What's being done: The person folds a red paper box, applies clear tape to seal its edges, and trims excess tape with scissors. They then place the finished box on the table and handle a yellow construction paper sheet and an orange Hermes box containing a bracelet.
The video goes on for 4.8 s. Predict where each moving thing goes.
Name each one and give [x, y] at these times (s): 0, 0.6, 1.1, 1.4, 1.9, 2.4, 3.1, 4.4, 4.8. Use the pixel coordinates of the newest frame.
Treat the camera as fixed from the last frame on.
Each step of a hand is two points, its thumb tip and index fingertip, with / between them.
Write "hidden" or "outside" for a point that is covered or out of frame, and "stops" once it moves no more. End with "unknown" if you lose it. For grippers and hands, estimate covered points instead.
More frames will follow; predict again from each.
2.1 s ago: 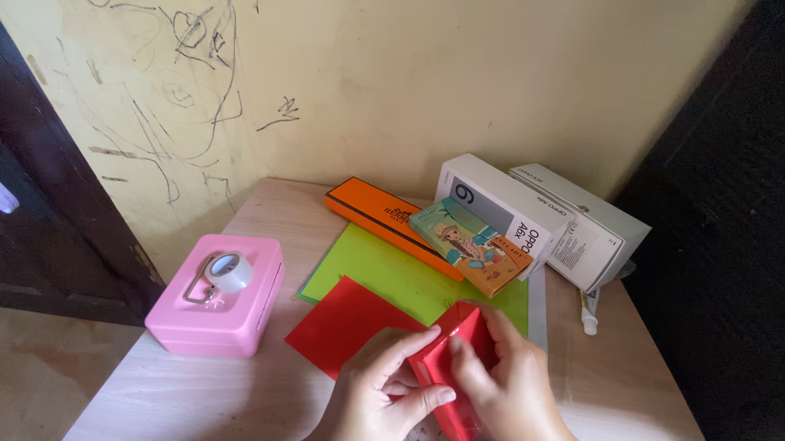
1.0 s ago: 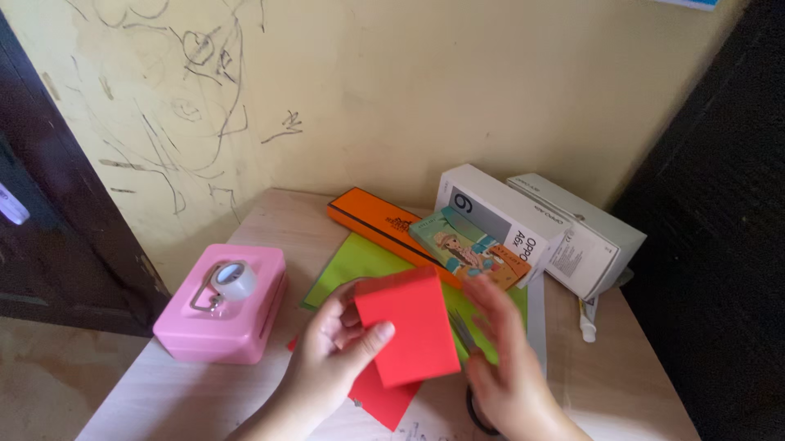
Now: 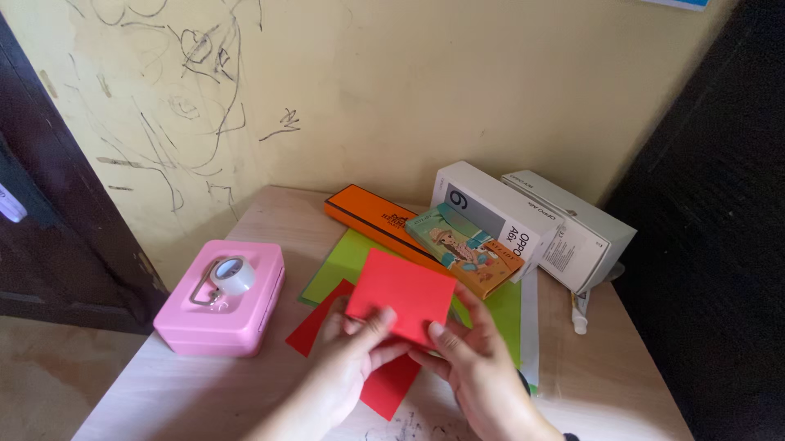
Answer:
red paper-wrapped box: [401, 298] [418, 300] [424, 294] [410, 308] [426, 280] [414, 293] [388, 260] [294, 197] [292, 200]
left hand: [373, 302]/[376, 300] [361, 295]/[377, 270] [398, 331]/[389, 278] [424, 358]/[386, 292] [397, 321]/[383, 283] [375, 305]/[388, 291] [352, 274]/[349, 232] [266, 195]/[272, 193] [288, 172]/[287, 165]
right hand: [440, 325]/[453, 285] [458, 323]/[455, 279] [461, 313]/[433, 298] [439, 333]/[408, 313] [468, 300]/[444, 279] [445, 346]/[446, 293] [416, 274]/[417, 234] [313, 212]/[322, 207] [359, 185]/[361, 172]

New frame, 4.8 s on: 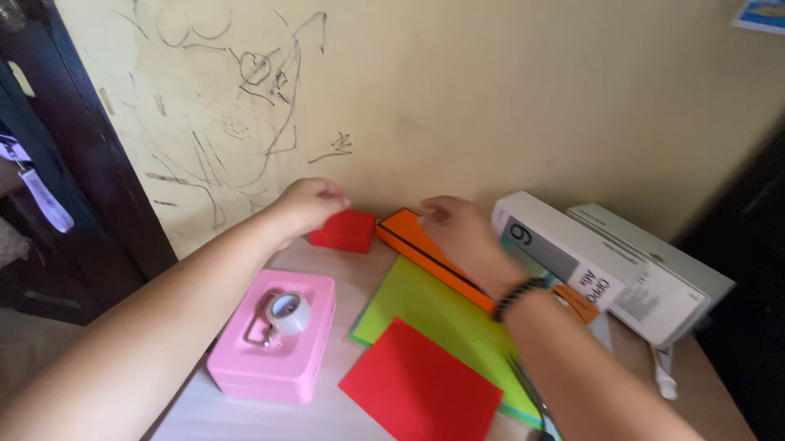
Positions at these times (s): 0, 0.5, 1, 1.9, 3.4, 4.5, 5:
red paper sheet: [421, 386] [421, 386] [454, 396] [462, 411] [445, 252] [441, 245] [441, 245]
black-handled scissors: [530, 398] [530, 398] [530, 398] [553, 422] outside [573, 429] outside
small box with cartoon girl: [558, 284] [558, 284] [558, 284] [558, 284] [551, 297] [504, 275] [504, 275]
left hand: [349, 204]/[345, 196] [448, 419]/[449, 339] [469, 402]/[445, 336] [462, 423]/[452, 341] [440, 245]/[440, 243] [463, 387]/[459, 337] [496, 382]/[496, 347]
right hand: [422, 221]/[424, 206] [557, 366]/[574, 331] [563, 372]/[595, 341] outside/[585, 433] [598, 348]/[593, 310] [564, 434]/[567, 411] outside/[457, 431]

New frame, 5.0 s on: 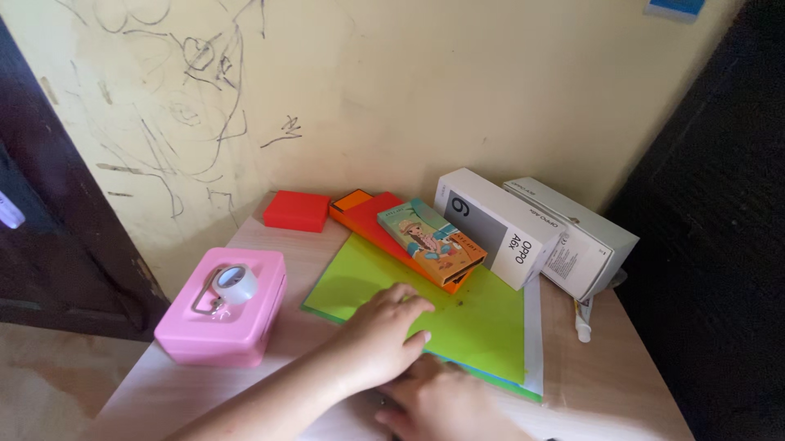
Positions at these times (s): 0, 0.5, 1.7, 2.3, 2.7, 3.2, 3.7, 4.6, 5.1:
black-handled scissors: [388, 402] [449, 410] stops
construction paper pack: [435, 312] [435, 312] [435, 312] [430, 294] [430, 293] [432, 292] stops
left hand: [424, 337]/[426, 306] [488, 409]/[500, 352] [497, 395]/[494, 356] [483, 375]/[494, 364] [480, 394]/[500, 392] [487, 378]/[493, 364] [501, 361]/[482, 356] [485, 353]/[476, 361] [488, 355]/[478, 361]
right hand: [389, 422]/[392, 385] [550, 341]/[545, 331] [534, 366]/[513, 353] [545, 362]/[523, 359] [545, 367]/[513, 357] [541, 379]/[512, 378] [557, 396]/[502, 373] [548, 383]/[503, 352] [507, 366]/[500, 355]

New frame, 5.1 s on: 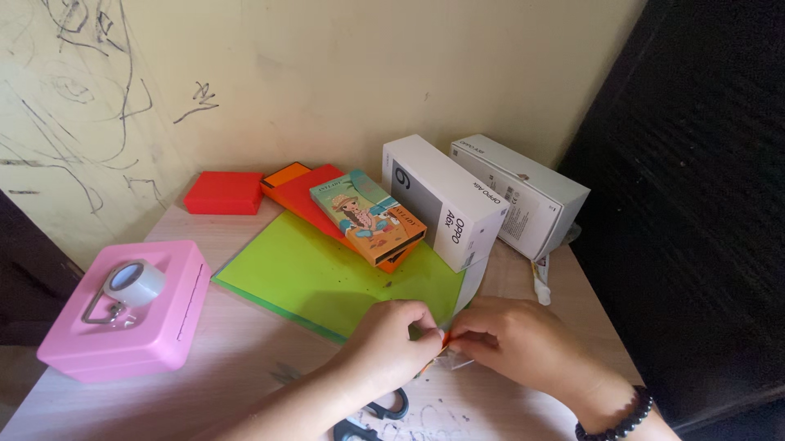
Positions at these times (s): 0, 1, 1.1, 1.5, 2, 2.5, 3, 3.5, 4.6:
construction paper pack: [348, 279] [343, 280] [344, 281] [345, 280] [348, 280] [346, 281] [341, 270] [432, 212] [421, 245]
yellow paper sheet: [445, 343] [458, 318] [472, 295] [475, 295] [470, 303] [456, 320] [433, 263] [533, 113] [577, 239]
left hand: [440, 337]/[430, 345] [432, 333]/[448, 300] [432, 333]/[462, 299] [431, 343]/[456, 311] [435, 343]/[457, 311] [431, 333]/[448, 309] [376, 308]/[366, 285] [322, 229]/[280, 184] [300, 197]/[307, 198]
right hand: [458, 348]/[452, 336] [470, 327]/[461, 314] [469, 330]/[462, 316] [469, 327]/[462, 315] [475, 327]/[469, 311] [472, 331]/[468, 315] [465, 273]/[465, 260] [550, 159]/[544, 158] [599, 185]/[588, 187]

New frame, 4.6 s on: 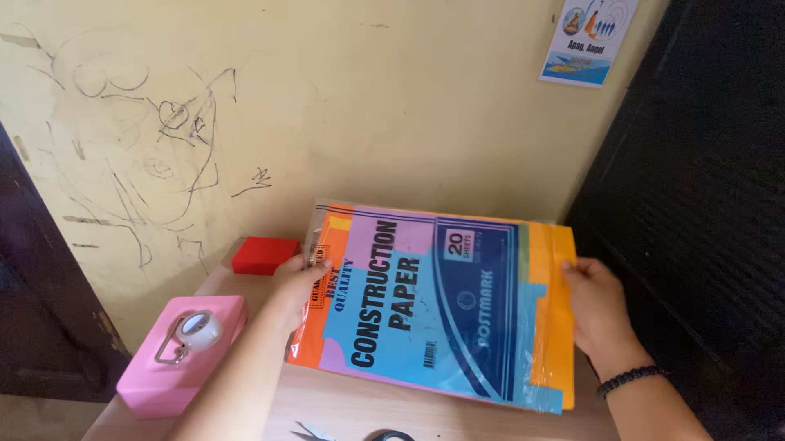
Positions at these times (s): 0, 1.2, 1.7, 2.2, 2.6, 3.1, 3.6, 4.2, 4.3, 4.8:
black-handled scissors: [368, 436] [368, 436] [368, 436] [368, 436] [368, 436] [368, 436] [368, 436] [368, 436] [368, 436] [450, 433]
construction paper pack: [427, 306] [399, 294] [333, 292] [480, 297] [471, 298] [558, 253] [619, 303] [637, 317] [635, 313] [629, 305]
yellow paper sheet: [554, 306] [616, 122] [421, 326] [357, 322] [342, 305] [351, 308] [374, 331] [379, 322] [378, 315] [398, 339]
left hand: [328, 261]/[332, 261] [298, 270]/[273, 265] [363, 320]/[362, 288] [283, 325]/[300, 281] [264, 318]/[279, 272] [254, 313]/[275, 265] [285, 326]/[304, 283] [295, 320]/[307, 282] [288, 315]/[300, 275] [296, 322]/[315, 288]
right hand: [568, 264]/[561, 265] [651, 188]/[642, 176] [400, 433]/[404, 404] [489, 293]/[488, 306] [480, 322]/[478, 317] [606, 327]/[594, 316] [639, 386]/[652, 373] [623, 403]/[618, 399] [630, 419]/[626, 413] [524, 418]/[530, 393]

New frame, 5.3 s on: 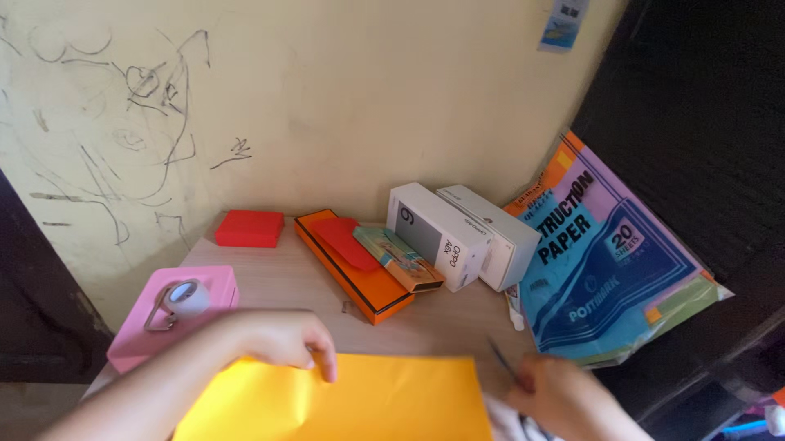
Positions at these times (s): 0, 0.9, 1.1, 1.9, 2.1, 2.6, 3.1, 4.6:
black-handled scissors: [515, 380] [473, 315] [465, 316] [478, 311] stops
small box with cartoon girl: [397, 257] [397, 257] [397, 257] [381, 251] [385, 246] [397, 263] stops
yellow paper sheet: [343, 402] [407, 374] [402, 371] [383, 343] stops
long orange Hermes box: [351, 269] [351, 269] [351, 269] [351, 269] [351, 269] [342, 274] [339, 273] [400, 400]
left hand: [306, 366]/[332, 373] [355, 417]/[396, 400] [379, 420]/[400, 393] [388, 411]/[400, 384] [388, 406]/[399, 380] [364, 406]/[359, 386] [371, 423]/[373, 378] [335, 394]/[319, 341]
right hand: [511, 392]/[524, 379] [478, 328]/[479, 315] [466, 323]/[469, 311] [389, 288]/[392, 251] [377, 286]/[385, 263] [367, 329]/[384, 282] [381, 316]/[388, 277] [461, 424]/[432, 369]

